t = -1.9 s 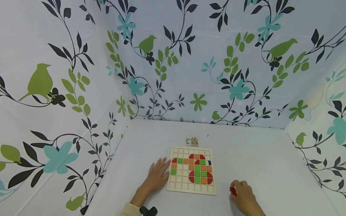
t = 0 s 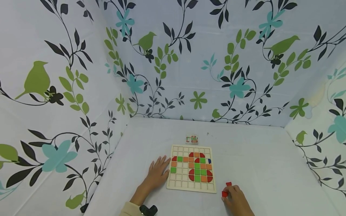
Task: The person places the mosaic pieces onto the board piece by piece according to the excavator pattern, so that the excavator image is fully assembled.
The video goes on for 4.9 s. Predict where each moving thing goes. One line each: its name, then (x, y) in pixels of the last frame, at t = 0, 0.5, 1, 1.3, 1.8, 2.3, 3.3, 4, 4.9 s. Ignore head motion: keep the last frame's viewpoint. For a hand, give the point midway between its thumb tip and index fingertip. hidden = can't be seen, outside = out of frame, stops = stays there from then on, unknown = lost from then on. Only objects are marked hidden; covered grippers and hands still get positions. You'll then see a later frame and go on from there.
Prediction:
red quarter-circle mosaic piece: (224, 194) (221, 193) (220, 192) (219, 185) (202, 179) (174, 173) (172, 176) stops
right hand: (219, 195) (215, 192) (215, 193) (214, 186) (197, 180) (170, 173) (167, 176) (169, 176) (224, 184)

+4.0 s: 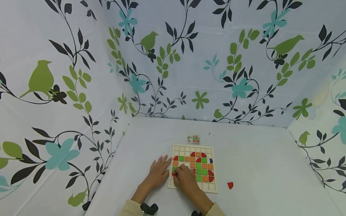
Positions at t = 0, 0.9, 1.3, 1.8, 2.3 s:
right hand: (171, 175) (225, 184) (224, 185) (221, 184) unknown

